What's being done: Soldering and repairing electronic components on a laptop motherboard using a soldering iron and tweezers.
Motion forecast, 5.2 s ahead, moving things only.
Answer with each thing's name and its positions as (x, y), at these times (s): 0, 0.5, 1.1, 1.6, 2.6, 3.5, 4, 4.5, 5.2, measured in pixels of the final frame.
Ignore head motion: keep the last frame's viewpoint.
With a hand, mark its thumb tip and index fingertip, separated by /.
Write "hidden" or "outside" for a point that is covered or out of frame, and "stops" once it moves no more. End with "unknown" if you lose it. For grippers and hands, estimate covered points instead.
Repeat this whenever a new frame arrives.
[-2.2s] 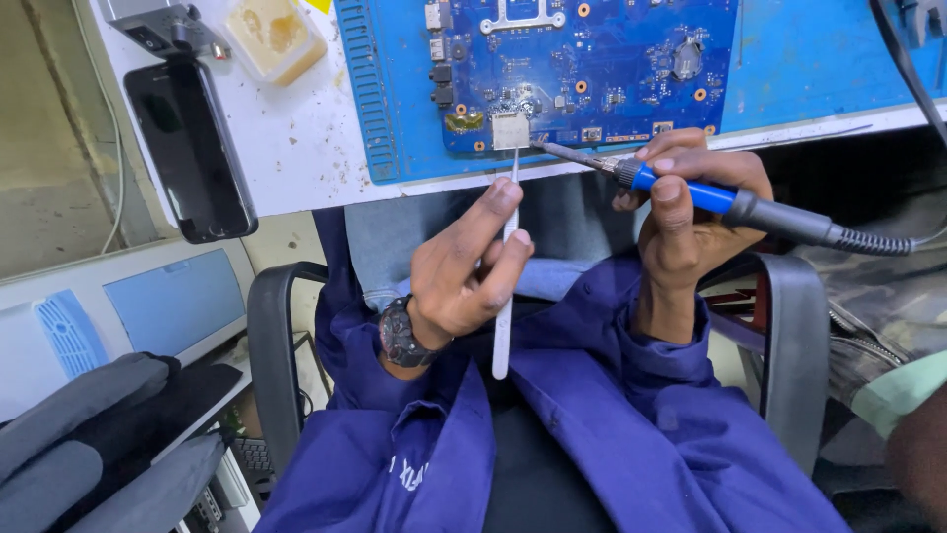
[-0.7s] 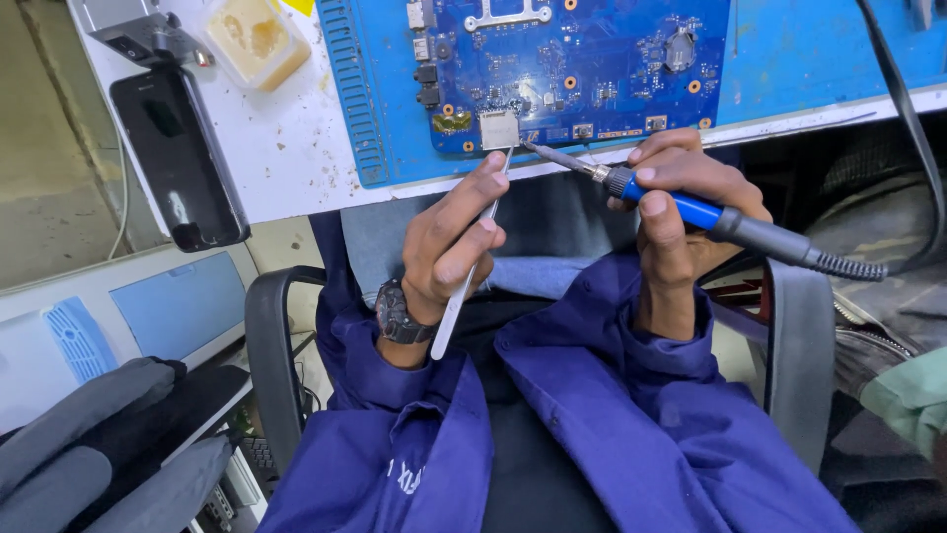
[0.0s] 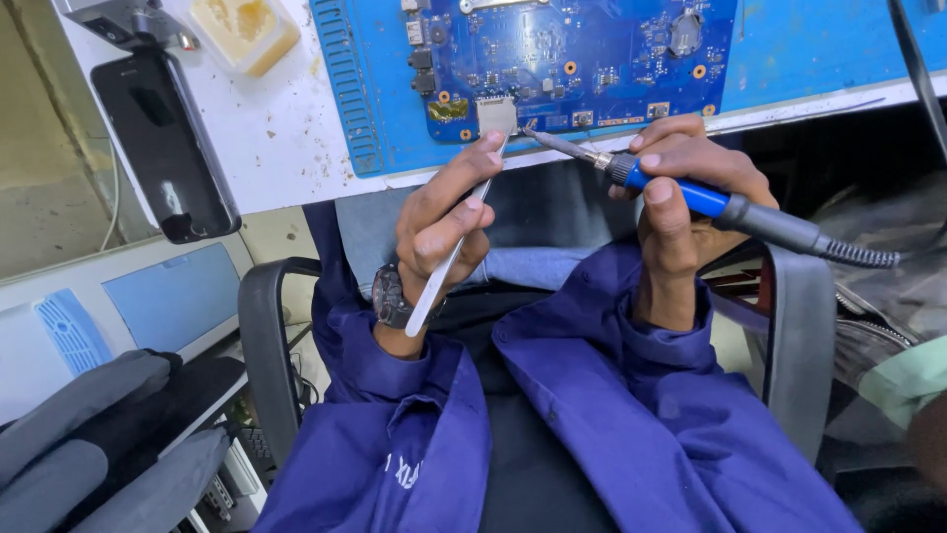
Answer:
blue-handled soldering iron: (700, 200) (693, 207) (682, 210) (684, 213) (682, 214) (689, 210) (698, 206) (690, 207) (705, 187)
metal tweezers: (459, 237) (460, 242) (456, 240) (454, 241) (453, 241) (459, 241) (456, 240) (458, 233) (450, 217)
left hand: (482, 223)/(474, 205) (483, 221)/(476, 211) (479, 223)/(473, 212) (476, 226)/(471, 211) (478, 224)/(469, 212) (495, 213)/(487, 207) (492, 211)/(484, 204) (485, 209)/(478, 205) (472, 197)/(455, 194)
right hand: (654, 181)/(648, 166) (644, 188)/(637, 172) (637, 192)/(630, 177) (638, 195)/(630, 182) (635, 199)/(626, 182) (631, 190)/(628, 176) (640, 191)/(638, 171) (646, 190)/(635, 176) (660, 162)/(651, 151)

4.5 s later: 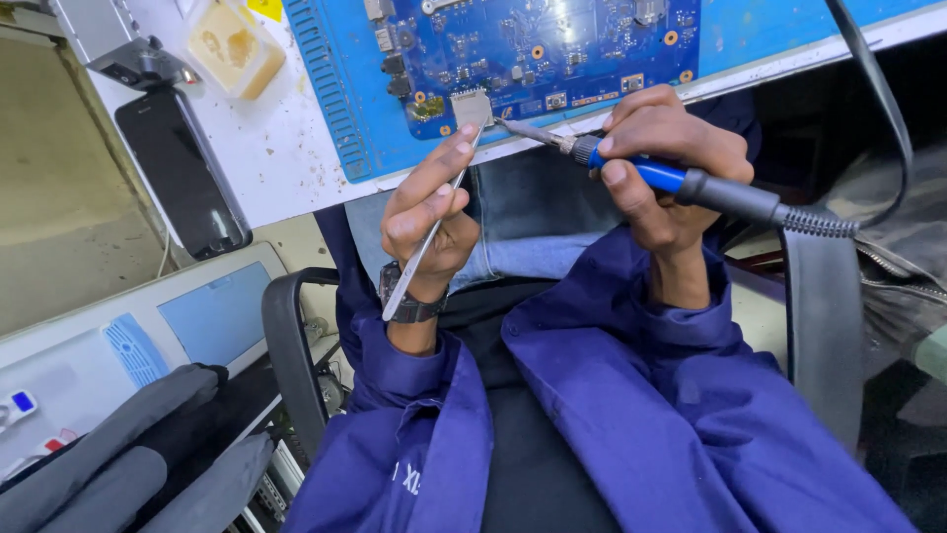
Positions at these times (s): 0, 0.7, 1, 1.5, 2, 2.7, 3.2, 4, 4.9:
blue-handled soldering iron: (661, 176) (672, 154) (671, 159) (673, 161) (669, 168) (664, 167) (662, 171) (662, 169) (686, 160)
metal tweezers: (435, 225) (422, 210) (413, 196) stops
left hand: (461, 200)/(450, 196) (443, 189)/(425, 187) (432, 180)/(412, 174) (441, 177)/(423, 174) (444, 178)/(430, 177) (445, 176)/(429, 174) stops
right hand: (612, 164)/(604, 151) (621, 134)/(616, 124) (620, 139)/(615, 133) (622, 147)/(615, 138) (619, 156)/(612, 145) (613, 156)/(606, 145) (612, 158)/(603, 147) (608, 156)/(604, 145) (631, 141)/(627, 130)

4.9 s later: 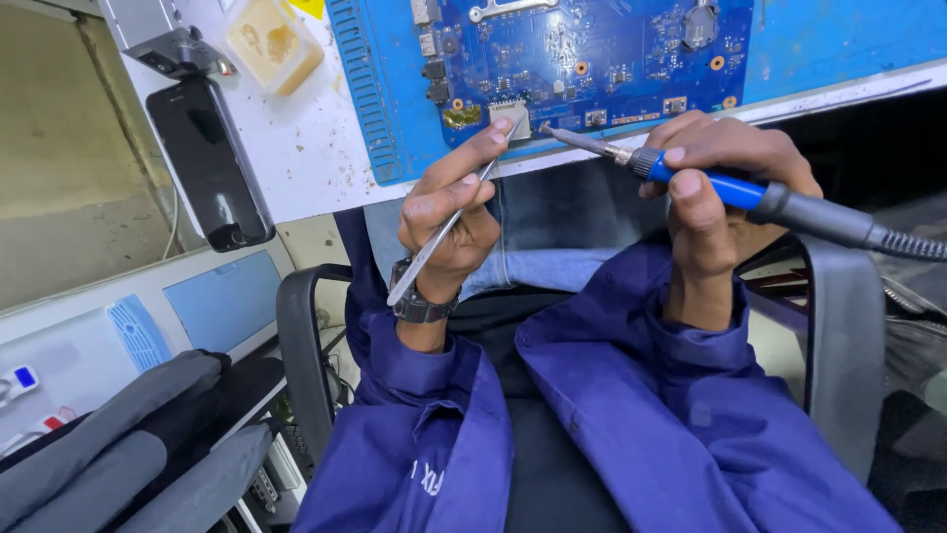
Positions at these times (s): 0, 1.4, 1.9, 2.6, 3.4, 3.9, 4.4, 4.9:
blue-handled soldering iron: (735, 192) (630, 255) (626, 263) (667, 232) (634, 242) outside outside outside
metal tweezers: (456, 213) (456, 216) (454, 217) (450, 220) (347, 271) (316, 251) (325, 253) (356, 239)
left hand: (483, 191)/(471, 182) (482, 195)/(470, 186) (482, 197)/(470, 187) (479, 200)/(466, 191) (373, 262)/(357, 255) (336, 241)/(318, 231) (341, 231)/(338, 219) (354, 216)/(374, 210)
right hand: (682, 170)/(674, 156) (596, 225)/(598, 210) (592, 233)/(591, 215) (624, 209)/(624, 189) (583, 239)/(643, 123) outside outside (264, 10)/outside

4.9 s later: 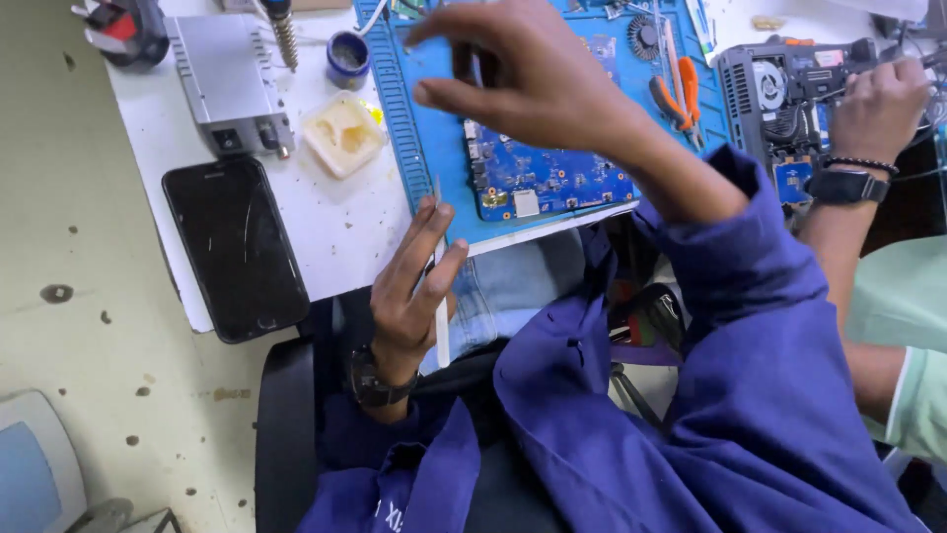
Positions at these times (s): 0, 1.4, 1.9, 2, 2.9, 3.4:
metal tweezers: (441, 274) (531, 334) (481, 329) (476, 326) (494, 337) (489, 327)
blue laptop motherboard: (550, 148) (708, 207) (660, 234) (657, 233) (667, 245) (569, 167)
left hand: (436, 256)/(467, 245) (560, 293)/(573, 287) (509, 310)/(500, 300) (500, 304)/(494, 295) (511, 294)/(505, 263) (505, 256)/(529, 250)
right hand: (414, 91)/(410, 50) (795, 237)/(796, 208) (726, 275)/(726, 237) (721, 277)/(721, 238) (727, 286)/(707, 250) (593, 249)/(602, 206)

